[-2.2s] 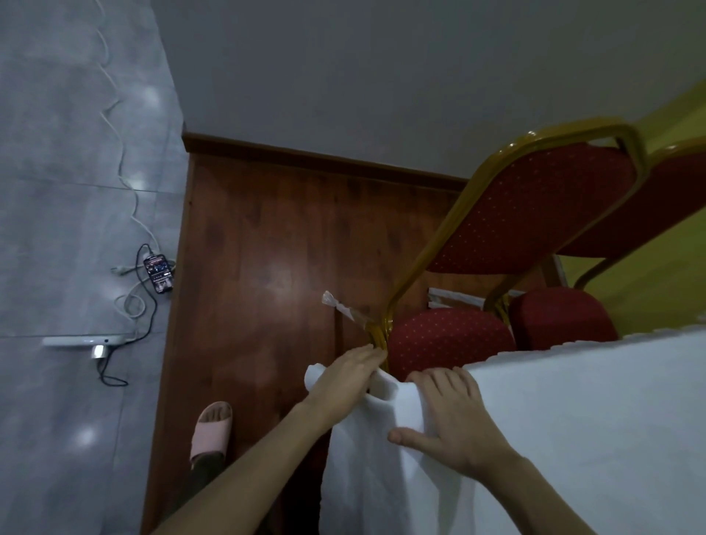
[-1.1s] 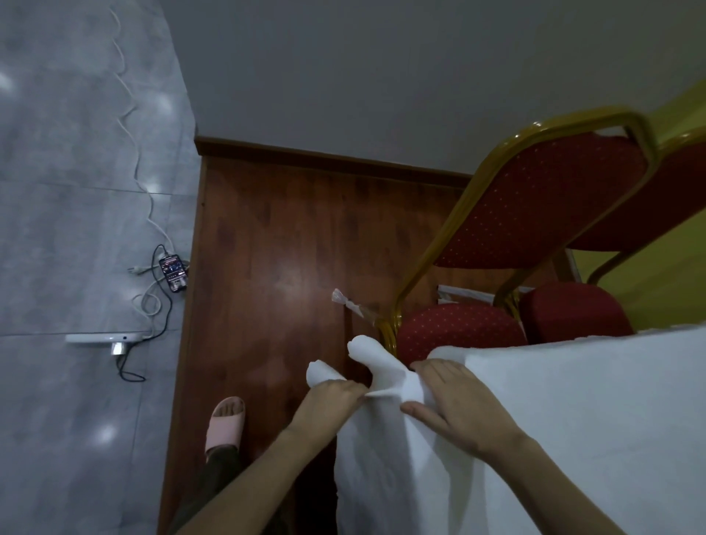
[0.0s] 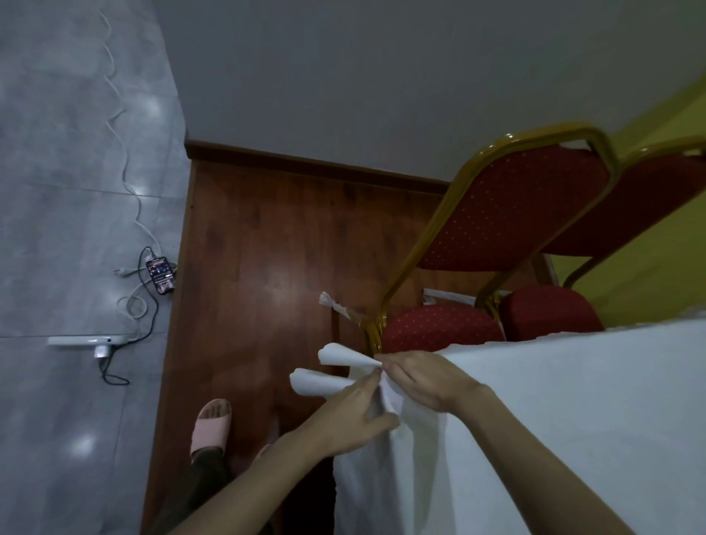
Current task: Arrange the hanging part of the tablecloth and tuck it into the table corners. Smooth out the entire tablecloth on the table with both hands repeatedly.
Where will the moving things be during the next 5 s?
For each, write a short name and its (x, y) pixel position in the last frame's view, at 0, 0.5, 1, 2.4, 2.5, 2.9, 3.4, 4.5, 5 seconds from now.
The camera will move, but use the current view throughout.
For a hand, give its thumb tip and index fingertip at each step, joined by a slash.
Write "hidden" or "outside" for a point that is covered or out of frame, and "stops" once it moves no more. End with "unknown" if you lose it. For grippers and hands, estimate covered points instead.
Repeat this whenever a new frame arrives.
white tablecloth: (579, 430) (617, 441) (641, 431) (670, 529) (673, 532) outside outside outside outside
left hand: (398, 406)/(395, 369) (414, 379)/(399, 340) (423, 390)/(400, 348) (367, 379)/(381, 367) (371, 377)/(382, 365) (410, 389)/(424, 365) (449, 434)/(475, 411) (490, 522)/(520, 497) outside
right hand: (389, 363)/(382, 368) (426, 358)/(420, 349) (479, 347)/(474, 341) (386, 423)/(407, 386) (397, 437)/(421, 401) (459, 524)/(484, 500) outside outside outside

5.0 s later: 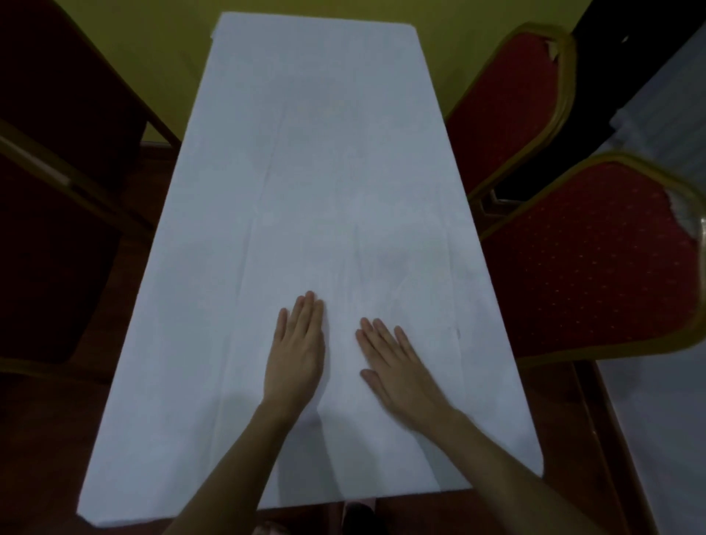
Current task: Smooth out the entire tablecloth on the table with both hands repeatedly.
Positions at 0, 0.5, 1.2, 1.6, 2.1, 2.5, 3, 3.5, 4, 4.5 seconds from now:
white tablecloth: (314, 226) (326, 223) (328, 210) (324, 194) (312, 185) (312, 188) (316, 186) (324, 162) (329, 157) (327, 153)
left hand: (311, 338)/(313, 305) (315, 336)/(316, 303) (317, 327)/(316, 293) (302, 286)/(292, 250) (309, 273)/(296, 238) (244, 241)/(246, 212) (296, 232)/(303, 207) (294, 229)/(300, 206) (294, 231)/(300, 206) (284, 225)/(275, 197)
right hand: (371, 361)/(371, 328) (413, 335)/(421, 301) (352, 311)/(360, 275) (328, 309)/(335, 274) (329, 310)/(335, 273) (331, 305)/(334, 270) (311, 314)/(312, 277) (370, 240)/(367, 214) (323, 248)/(320, 219) (304, 253)/(300, 221)

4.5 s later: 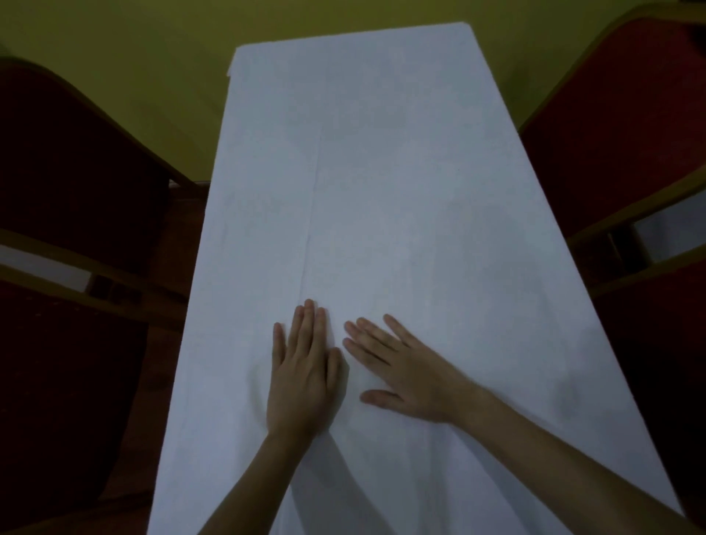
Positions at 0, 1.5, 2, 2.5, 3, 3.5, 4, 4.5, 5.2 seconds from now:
white tablecloth: (381, 243) (381, 234) (360, 233) (349, 232) (347, 224) (360, 214) (368, 215) (377, 216) (371, 205)
left hand: (332, 350)/(317, 310) (333, 346)/(318, 307) (292, 328)/(290, 294) (214, 319)/(210, 288) (249, 309)/(250, 278) (269, 280)/(262, 251) (309, 275)/(313, 245) (429, 259)/(422, 227) (430, 258)/(417, 222)
right hand: (361, 391)/(351, 338) (366, 332)/(359, 289) (302, 331)/(320, 297) (240, 326)/(251, 292) (310, 273)/(322, 239) (311, 286)/(307, 249) (464, 252)/(469, 221) (453, 268)/(443, 237) (452, 255)/(443, 220)

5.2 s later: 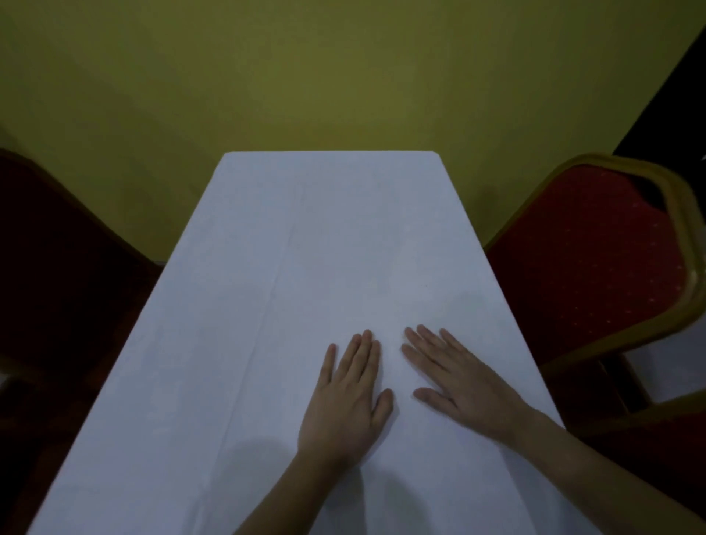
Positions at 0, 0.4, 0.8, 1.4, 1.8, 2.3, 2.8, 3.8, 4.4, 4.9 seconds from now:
white tablecloth: (325, 320) (331, 313) (330, 308) (312, 314) (312, 312) (340, 342) (337, 367) (378, 417) (375, 430) (371, 411)
left hand: (388, 389)/(376, 342) (363, 375)/(359, 338) (342, 373)/(338, 334) (314, 367)/(310, 321) (303, 345)/(289, 305) (385, 410)/(364, 373) (385, 405)/(362, 368) (461, 405)/(422, 380) (459, 403)/(417, 381) (456, 406)/(417, 381)
right hand: (414, 386)/(405, 341) (382, 370)/(383, 330) (382, 379)/(373, 335) (380, 376)/(374, 330) (384, 378)/(375, 332) (389, 391)/(380, 348) (450, 368)/(435, 322) (469, 379)/(433, 340) (479, 365)/(438, 341) (451, 308)/(411, 288)

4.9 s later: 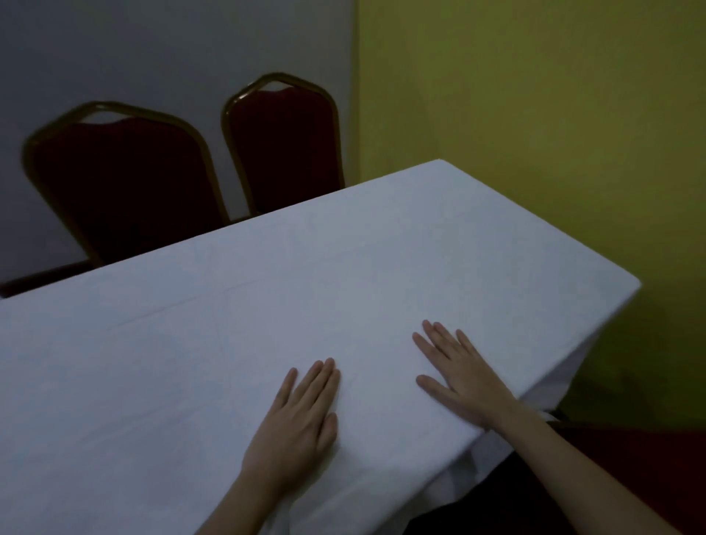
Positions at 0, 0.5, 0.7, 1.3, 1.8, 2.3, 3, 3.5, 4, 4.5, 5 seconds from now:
white tablecloth: (287, 347) (333, 332) (329, 329) (336, 331) (329, 309) (325, 293) (341, 287) (365, 292) (388, 289) (413, 279) (396, 284)
left hand: (330, 417)/(334, 376) (345, 350)/(319, 324) (344, 349)/(317, 323) (354, 305)/(334, 282) (329, 297)/(305, 277) (331, 264)/(307, 245) (341, 260)/(312, 244) (338, 263)/(311, 246) (483, 283)/(464, 263) (483, 288)/(463, 265) (478, 279)/(452, 255)
right hand: (419, 375)/(417, 334) (407, 397)/(384, 353) (380, 352)/(363, 313) (415, 315)/(408, 287) (357, 311)/(337, 279) (350, 266)/(338, 240) (400, 243)/(396, 216) (446, 243)/(445, 227) (497, 267)/(484, 246) (575, 263)/(577, 251) (527, 277)/(538, 256)

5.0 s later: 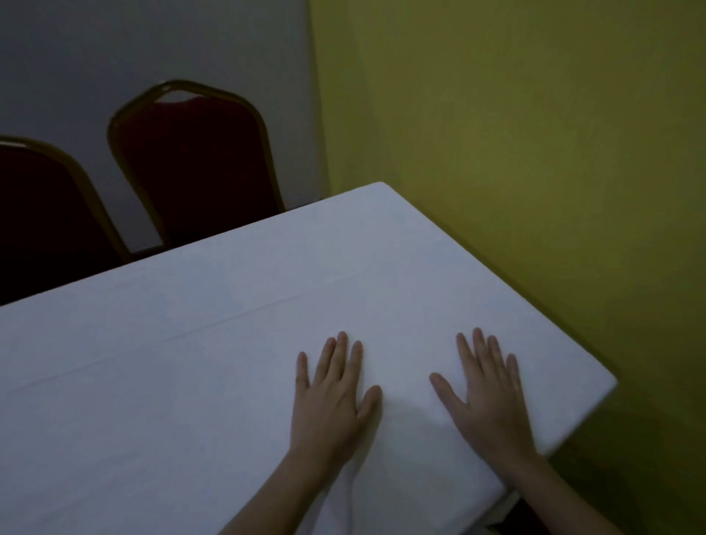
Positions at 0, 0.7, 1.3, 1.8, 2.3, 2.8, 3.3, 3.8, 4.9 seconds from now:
white tablecloth: (243, 386) (181, 380) (190, 368) (203, 353) (211, 344) (229, 336) (221, 347) (239, 361) outside
left hand: (364, 378)/(341, 334) (224, 344)/(188, 309) (221, 341)/(188, 307) (216, 296)/(186, 268) (216, 294)/(186, 266) (217, 295)/(187, 266) (217, 296)/(189, 268) (214, 294)/(192, 270) outside
right hand: (438, 377)/(467, 335) (258, 320)/(258, 289) (321, 277)/(333, 250) (300, 296)/(289, 275) (272, 263)/(270, 239) (370, 238)/(384, 221) (300, 304)/(298, 272) (369, 330)/(378, 298) (26, 340)/(111, 236)

